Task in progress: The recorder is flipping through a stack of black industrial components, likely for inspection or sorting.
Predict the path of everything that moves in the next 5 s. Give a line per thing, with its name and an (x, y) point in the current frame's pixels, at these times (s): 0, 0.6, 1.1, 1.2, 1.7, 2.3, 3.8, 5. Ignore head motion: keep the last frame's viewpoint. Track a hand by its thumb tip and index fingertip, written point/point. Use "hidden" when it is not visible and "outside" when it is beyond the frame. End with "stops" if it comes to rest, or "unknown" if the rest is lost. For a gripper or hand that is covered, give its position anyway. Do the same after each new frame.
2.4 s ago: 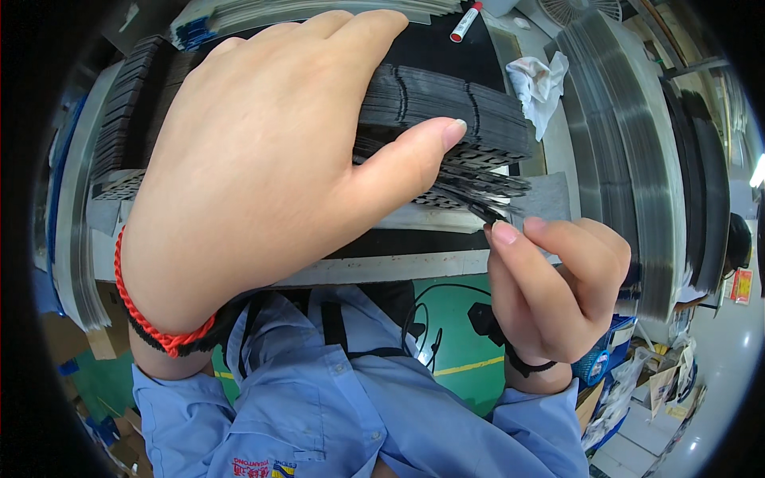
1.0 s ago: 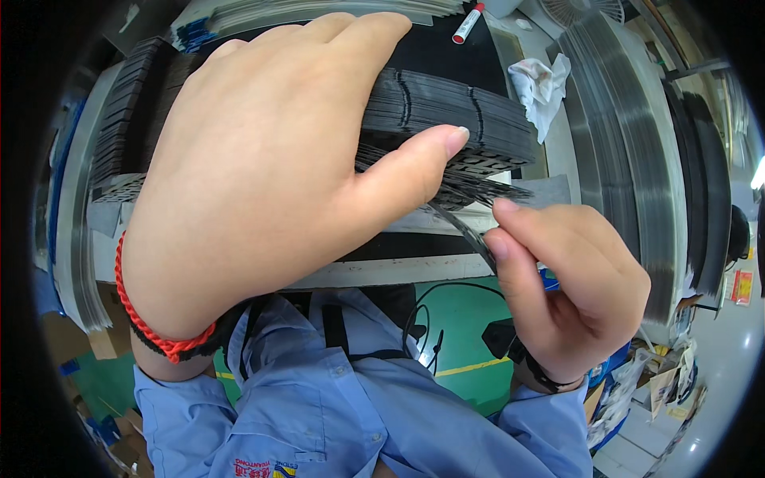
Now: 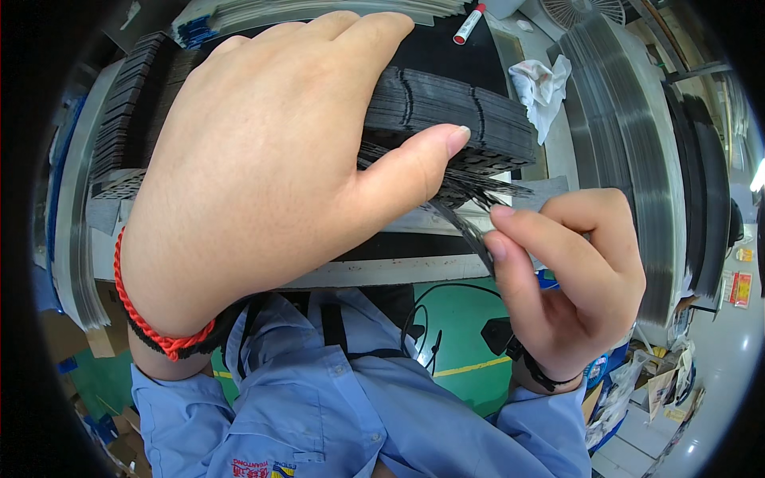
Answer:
right hand: (499, 243)/(506, 213) (505, 222)/(490, 189) (493, 216)/(476, 185) (496, 220)/(479, 189) (497, 230)/(489, 209) (497, 221)/(495, 207) (496, 213)/(487, 192) (518, 206)/(513, 182)

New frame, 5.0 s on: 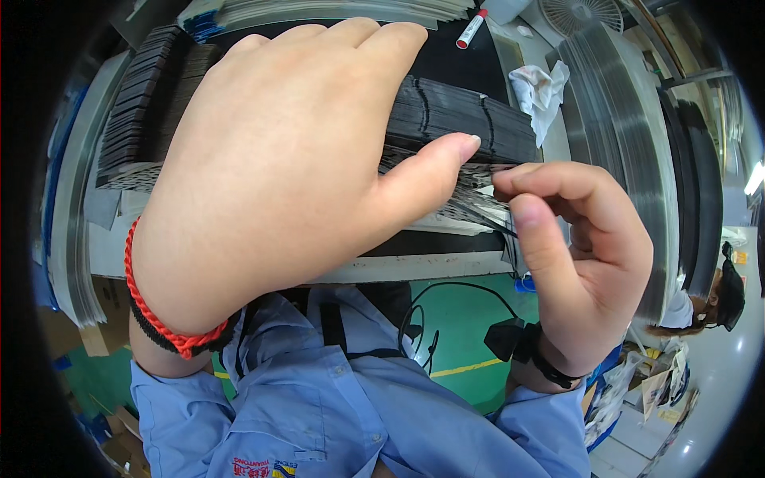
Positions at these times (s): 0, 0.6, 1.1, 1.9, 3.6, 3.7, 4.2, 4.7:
left hand: (419, 136)/(424, 30) (416, 141)/(418, 38) (423, 151)/(418, 35) (420, 148)/(417, 36) (425, 146)/(420, 30) (427, 149)/(422, 34) (428, 161)/(426, 35) (424, 162)/(424, 34)
right hand: (523, 204)/(519, 181) (505, 193)/(512, 159) (509, 186)/(518, 147) (556, 194)/(529, 181) (508, 221)/(505, 193) (511, 210)/(503, 185) (505, 213)/(502, 193) (498, 212)/(496, 193)

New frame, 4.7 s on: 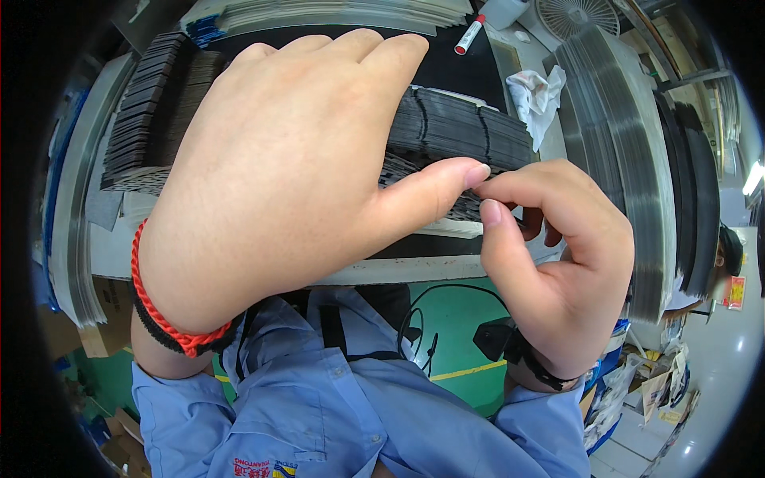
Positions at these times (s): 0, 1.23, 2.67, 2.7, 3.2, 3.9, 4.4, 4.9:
left hand: (423, 166)/(423, 41) (422, 159)/(412, 44) (397, 187)/(399, 85) (399, 187)/(400, 84) (392, 183)/(397, 86) (391, 180)/(393, 86) (388, 180)/(393, 88) (393, 179)/(402, 85)
right hand: (495, 215)/(493, 196) (445, 369)/(437, 345) (465, 190)/(493, 165) (469, 190)/(489, 168) (482, 207)/(479, 186) (468, 205)/(480, 186) (484, 200)/(486, 186) (526, 212)/(553, 198)

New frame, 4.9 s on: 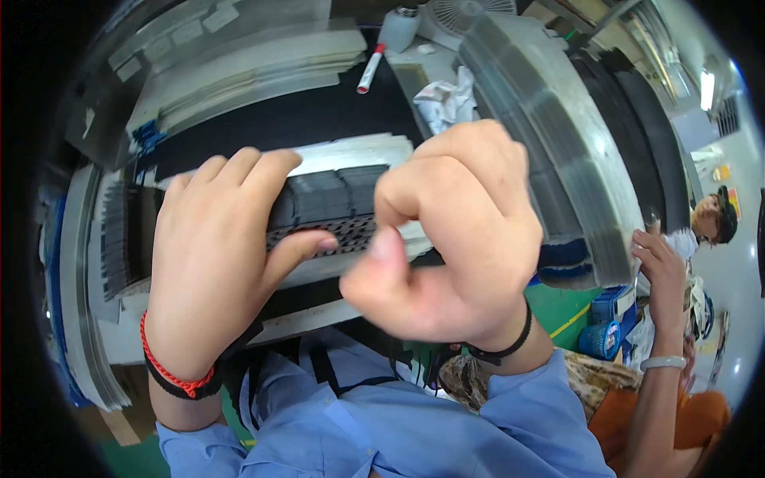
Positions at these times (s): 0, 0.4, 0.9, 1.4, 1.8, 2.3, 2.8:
stack of black die-cut strips: (287, 215) (295, 215) (290, 215) (292, 213) (291, 211) (291, 214) (301, 207)
right hand: (392, 240)/(397, 226) (399, 259)/(414, 254) (354, 241)/(355, 201) (383, 230)/(366, 207) (387, 232)/(364, 210) (367, 233)/(365, 229) (387, 213)/(368, 203)

